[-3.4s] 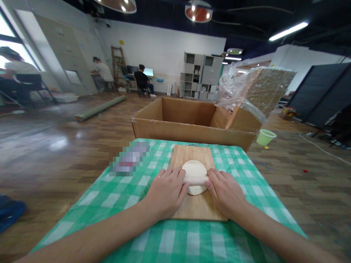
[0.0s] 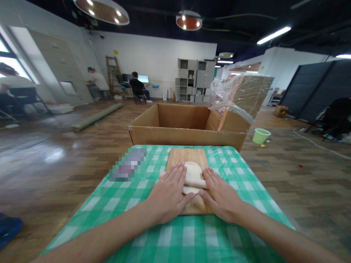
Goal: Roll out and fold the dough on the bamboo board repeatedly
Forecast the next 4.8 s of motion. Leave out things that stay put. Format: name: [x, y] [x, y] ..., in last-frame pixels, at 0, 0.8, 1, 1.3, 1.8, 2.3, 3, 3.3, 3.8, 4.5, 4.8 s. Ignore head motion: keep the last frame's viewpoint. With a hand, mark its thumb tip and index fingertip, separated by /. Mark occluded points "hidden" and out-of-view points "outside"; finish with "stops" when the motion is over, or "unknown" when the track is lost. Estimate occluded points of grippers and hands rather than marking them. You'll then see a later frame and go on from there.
wooden rolling pin: [192, 182] [193, 164] [192, 164] [191, 169] [188, 160] [187, 159] [189, 171] [188, 174] [187, 163] [188, 176] [187, 174]
left hand: [194, 196]/[188, 171] [187, 155]/[189, 153] [185, 158]/[186, 156] [186, 169]/[184, 160] [183, 154]/[182, 149] [182, 154]/[183, 151] [187, 184]/[180, 165] [185, 190]/[181, 170] [183, 160]/[182, 159] [188, 202]/[181, 174] [188, 197]/[181, 170]
right hand: [200, 194]/[202, 173] [198, 153]/[196, 151] [196, 156]/[196, 153] [195, 164]/[197, 157] [190, 151]/[193, 150] [190, 154]/[191, 151] [193, 179]/[197, 162] [195, 185]/[197, 167] [191, 158]/[193, 158] [192, 190]/[196, 167] [191, 185]/[195, 164]

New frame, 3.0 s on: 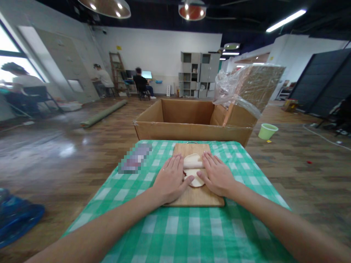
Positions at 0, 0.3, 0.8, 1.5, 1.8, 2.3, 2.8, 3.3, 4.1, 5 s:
wooden rolling pin: [194, 165] [193, 167] [192, 158] [193, 169] [192, 168] [191, 162] [192, 157] [192, 170] [194, 178] [195, 165]
left hand: [192, 178]/[185, 159] [190, 183]/[186, 164] [188, 155]/[187, 153] [193, 194]/[186, 168] [193, 189]/[186, 164] [192, 171]/[186, 154] [193, 160]/[188, 153] [189, 188]/[188, 172] [188, 171]/[185, 173] [187, 155]/[182, 153]
right hand: [198, 173]/[202, 157] [200, 179]/[202, 161] [195, 152]/[197, 153] [197, 183]/[201, 161] [196, 178]/[200, 158] [197, 160]/[197, 151] [197, 153]/[197, 148] [201, 181]/[199, 164] [200, 167]/[203, 166] unknown

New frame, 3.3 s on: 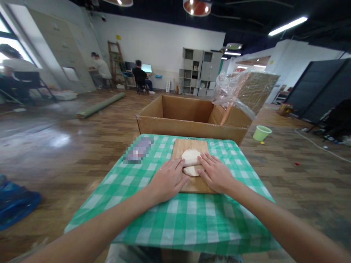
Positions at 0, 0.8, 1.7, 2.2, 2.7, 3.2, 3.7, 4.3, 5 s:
wooden rolling pin: [191, 162] [192, 169] [193, 159] [192, 158] [193, 166] [191, 171] [191, 174] [195, 160] [198, 159]
left hand: [188, 176]/[188, 163] [187, 163]/[184, 165] [186, 149]/[182, 148] [188, 150]/[183, 147] [191, 159]/[186, 152] [186, 176]/[186, 161] [186, 185]/[185, 165] [194, 152]/[190, 147] [196, 155]/[188, 146]
right hand: [199, 171]/[198, 157] [198, 159]/[201, 160] unknown

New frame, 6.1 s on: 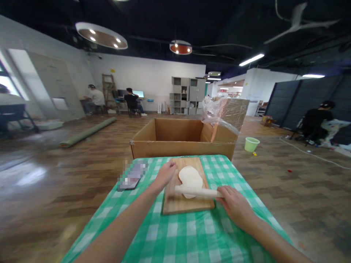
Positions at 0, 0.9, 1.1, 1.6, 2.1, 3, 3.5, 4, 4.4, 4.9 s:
wooden rolling pin: [200, 192] [217, 191] stops
flat white dough: [191, 180] [181, 174] [182, 182] [188, 172] [185, 185] [183, 186] [183, 186] [182, 187] [181, 186] [176, 182]
left hand: [177, 166]/[178, 168] [182, 162]/[181, 161] [187, 169]/[186, 168] [182, 174]/[183, 170] [178, 169]/[180, 172] [174, 167]/[175, 174] [174, 167]/[175, 175] [175, 168]/[176, 176] [174, 167]/[174, 175] [169, 165]/[170, 173]
right hand: [219, 198]/[217, 196] [219, 192]/[224, 198] [200, 172]/[201, 171] [196, 162]/[195, 167] [180, 177]/[181, 168] [181, 175]/[184, 181] [181, 174]/[186, 183] [181, 172]/[185, 180] stops

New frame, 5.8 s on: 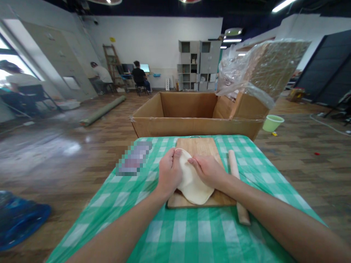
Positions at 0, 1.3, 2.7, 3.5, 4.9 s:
flat white dough: [194, 178] [195, 175] [195, 169] [195, 164] [196, 166]
left hand: [179, 150]/[181, 160] [191, 160]/[188, 164] [192, 162]/[191, 159] [189, 158]/[188, 156] [192, 158]/[193, 158]
right hand: [189, 160]/[194, 171] [195, 169]/[202, 170] [198, 159]/[204, 163] [202, 154]/[199, 157] [194, 162]/[192, 158]

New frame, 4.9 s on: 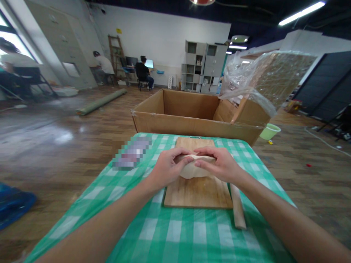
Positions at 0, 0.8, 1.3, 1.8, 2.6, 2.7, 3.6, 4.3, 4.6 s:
flat white dough: [196, 166] [196, 163] [197, 167] [198, 167] [201, 169] [201, 169] [197, 179] [195, 182] [196, 175]
left hand: [193, 158]/[194, 158] [191, 158]/[190, 147] [191, 159]/[192, 161] [196, 162]/[195, 156] [196, 160]/[196, 164] [195, 160]/[195, 163] [200, 200]/[209, 189] [195, 175]/[196, 160] [195, 165]/[194, 158]
right hand: [196, 162]/[193, 158] [199, 159]/[198, 157] [200, 162]/[199, 161] [199, 159]/[196, 159] [202, 155]/[201, 158] [200, 157]/[198, 155] [213, 160]/[200, 163] [199, 169]/[203, 168] [199, 165]/[197, 162]

